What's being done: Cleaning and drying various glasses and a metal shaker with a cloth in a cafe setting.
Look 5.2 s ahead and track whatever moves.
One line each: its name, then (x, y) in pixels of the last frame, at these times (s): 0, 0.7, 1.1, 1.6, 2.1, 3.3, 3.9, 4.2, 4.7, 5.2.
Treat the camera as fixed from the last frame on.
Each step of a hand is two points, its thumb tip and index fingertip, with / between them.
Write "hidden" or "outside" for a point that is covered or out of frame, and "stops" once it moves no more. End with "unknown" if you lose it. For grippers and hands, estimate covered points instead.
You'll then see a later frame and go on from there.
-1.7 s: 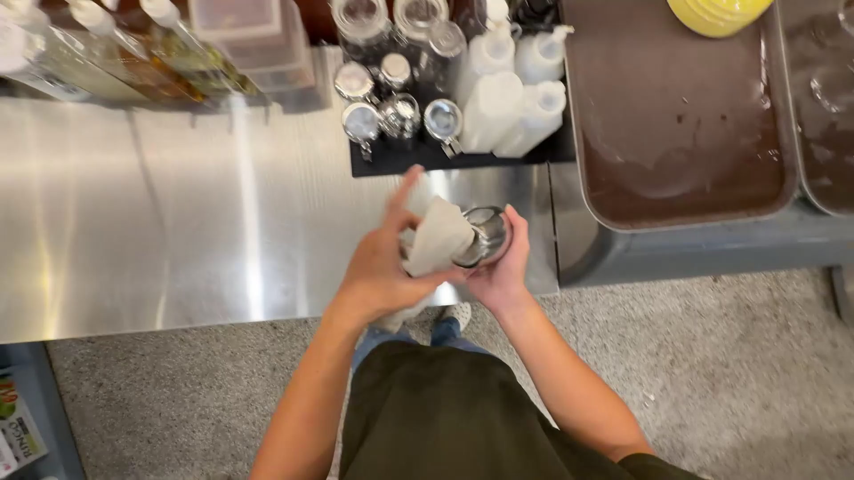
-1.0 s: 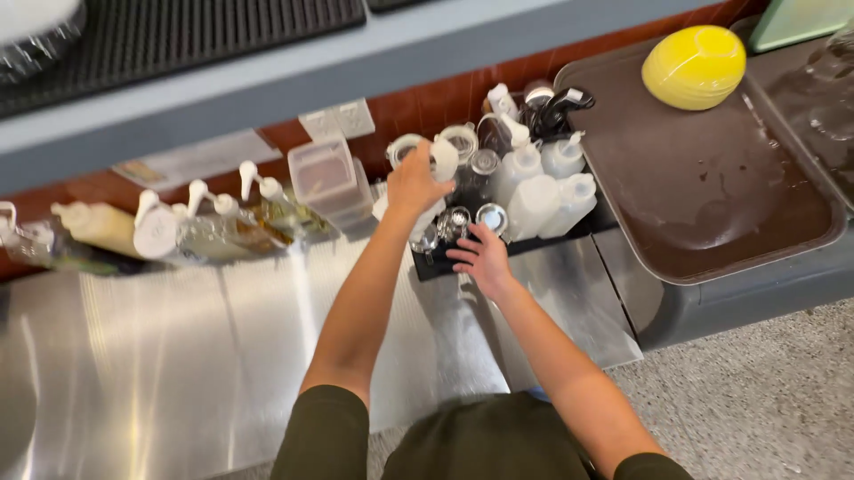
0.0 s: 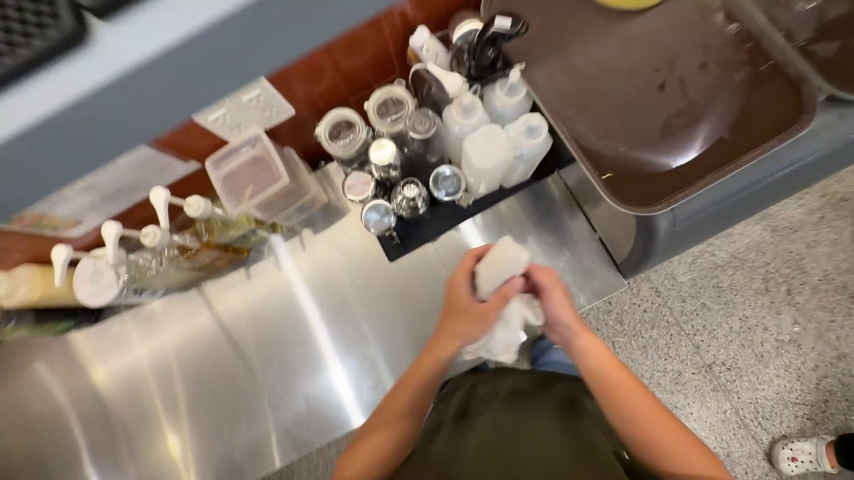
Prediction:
white cloth: (504, 300) (778, 231) (746, 157) (782, 91) (809, 87) outside outside outside outside outside
left hand: (517, 284)/(498, 249) (775, 212)/(746, 189) (713, 137)/(718, 121) (749, 72)/(747, 52) (815, 115)/(779, 96) outside outside (830, 466)/outside outside outside
right hand: (521, 269)/(502, 275) (801, 199)/(771, 192) (828, 57)/(822, 44) outside outside outside outside outside outside outside

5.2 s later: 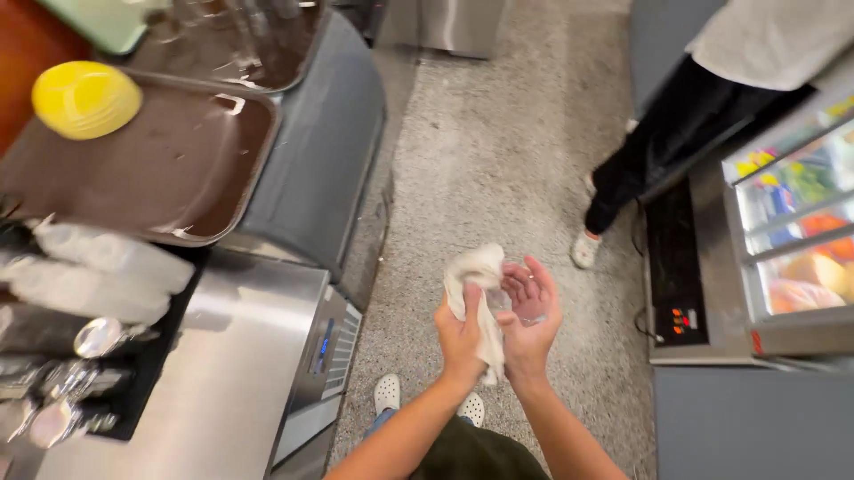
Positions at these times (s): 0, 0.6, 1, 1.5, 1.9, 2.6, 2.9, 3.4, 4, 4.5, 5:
white cloth: (478, 293) (342, 364) outside outside outside outside outside (94, 328) (367, 94) (380, 66) (352, 33)
clear drinking glass: (523, 296) (391, 336) (232, 407) outside outside outside outside hidden hidden hidden hidden
left hand: (488, 291)/(492, 272) (317, 341)/(344, 306) outside/(110, 432) outside outside outside outside (75, 306)/(46, 288) (362, 84)/(348, 85) (351, 72)/(363, 64) (338, 51)/(338, 41)
right hand: (500, 315)/(528, 258) (395, 336)/(401, 295) (289, 352)/(241, 373) outside outside outside outside outside (375, 87)/(367, 86) (366, 28)/(364, 36) outside

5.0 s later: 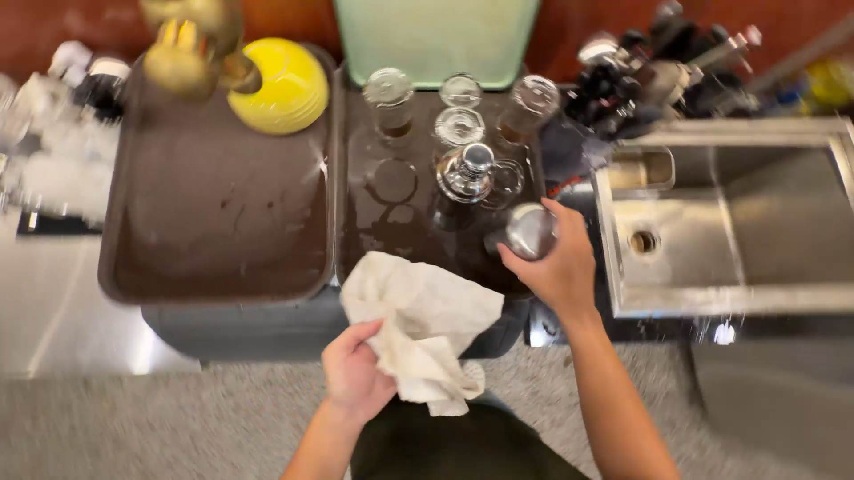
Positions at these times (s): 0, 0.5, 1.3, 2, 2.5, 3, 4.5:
white cloth: (418, 324) (348, 366) outside outside outside outside outside
steel milk pitcher: (526, 232) (391, 311) outside outside outside outside outside
left hand: (371, 324)/(405, 306) (431, 381)/(397, 347) outside outside outside outside outside
right hand: (503, 246)/(546, 199) (416, 308)/(400, 260) outside outside outside outside outside

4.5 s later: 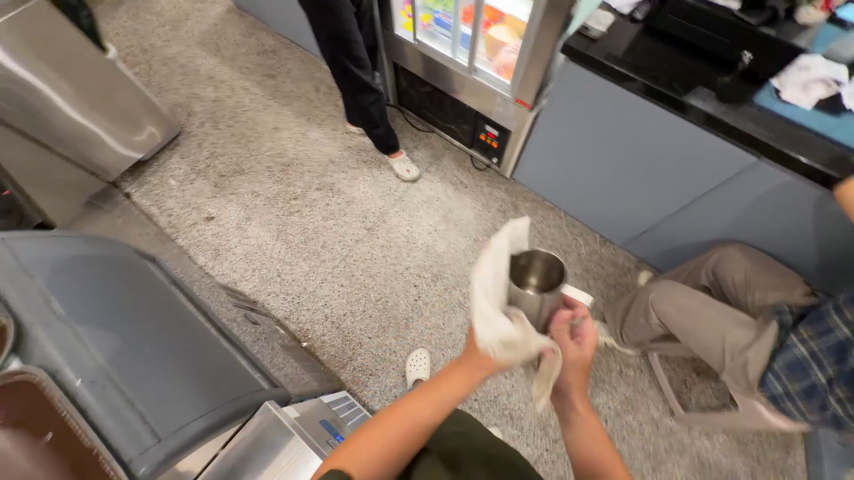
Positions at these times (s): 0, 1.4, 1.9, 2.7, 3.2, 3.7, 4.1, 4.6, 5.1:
white cloth: (504, 304) (579, 351) (558, 342) (569, 346) (610, 405) (609, 432) (591, 414) (379, 337) outside
steel milk pitcher: (536, 285) (620, 340) (595, 341) (663, 447) (654, 433) (635, 436) (606, 376) (445, 330) (221, 474)
left hand: (567, 348)/(508, 241) (597, 355)/(595, 332) (582, 343)/(573, 315) (547, 343)/(568, 328) (635, 448)/(642, 401) outside/(642, 413) (626, 445)/(619, 413) (389, 333)/(351, 272) outside
right hand: (572, 307)/(553, 293) (641, 347)/(604, 334) (602, 346)/(584, 331) outside/(696, 443) (690, 452)/(686, 416) (663, 430)/(644, 397) (611, 369)/(585, 375) (473, 299)/(447, 303) (218, 422)/(213, 451)

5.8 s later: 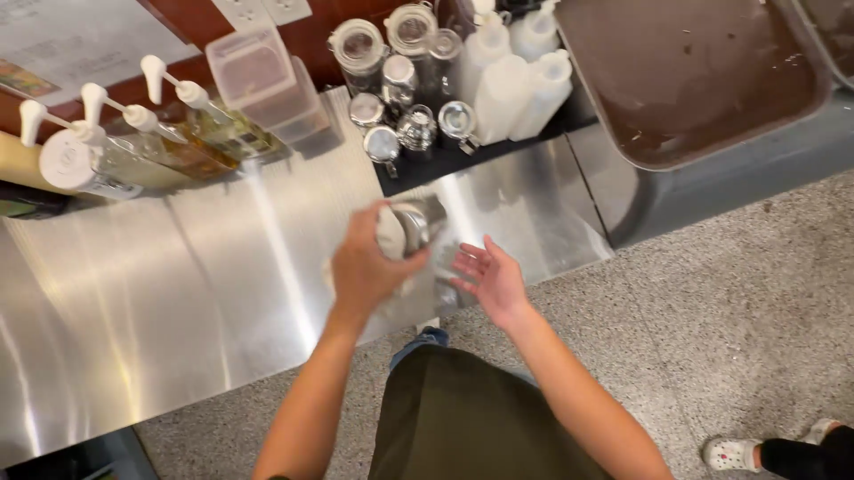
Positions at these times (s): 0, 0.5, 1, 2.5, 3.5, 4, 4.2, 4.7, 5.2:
white cloth: (387, 253) (329, 152) (375, 182) (409, 203) outside outside outside outside outside
steel milk pitcher: (415, 225) (362, 104) (397, 187) (434, 175) outside outside outside outside outside
left hand: (426, 248)/(388, 203) (376, 132)/(336, 90) (402, 203)/(376, 152) (440, 190)/(400, 144) outside outside outside outside outside
right hand: (495, 238)/(461, 248) (395, 183)/(408, 169) (429, 192)/(420, 174) (473, 182)/(462, 177) outside outside outside outside outside

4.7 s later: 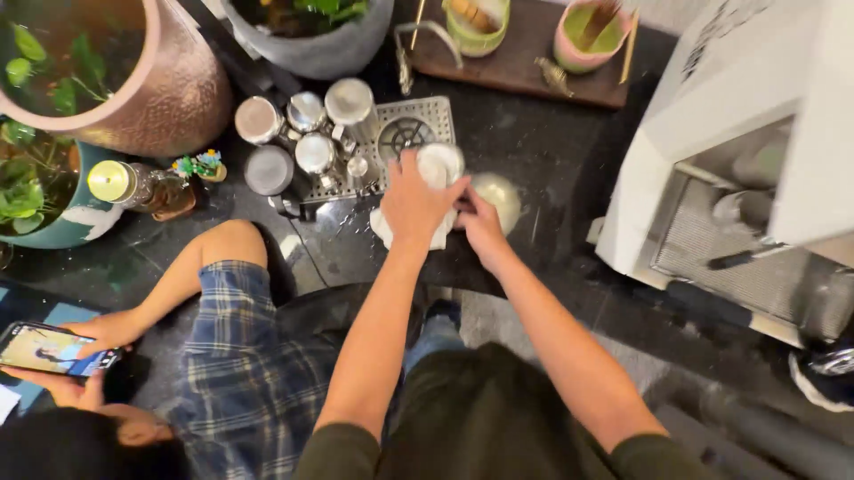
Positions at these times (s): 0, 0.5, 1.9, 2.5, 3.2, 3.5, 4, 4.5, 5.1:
white cloth: (416, 213) (404, 206) outside outside outside outside hidden hidden hidden
left hand: (466, 181)/(414, 152) (455, 196)/(422, 142) outside outside outside outside unknown
right hand: (460, 225)/(460, 187) (461, 224)/(465, 182) outside outside outside unknown

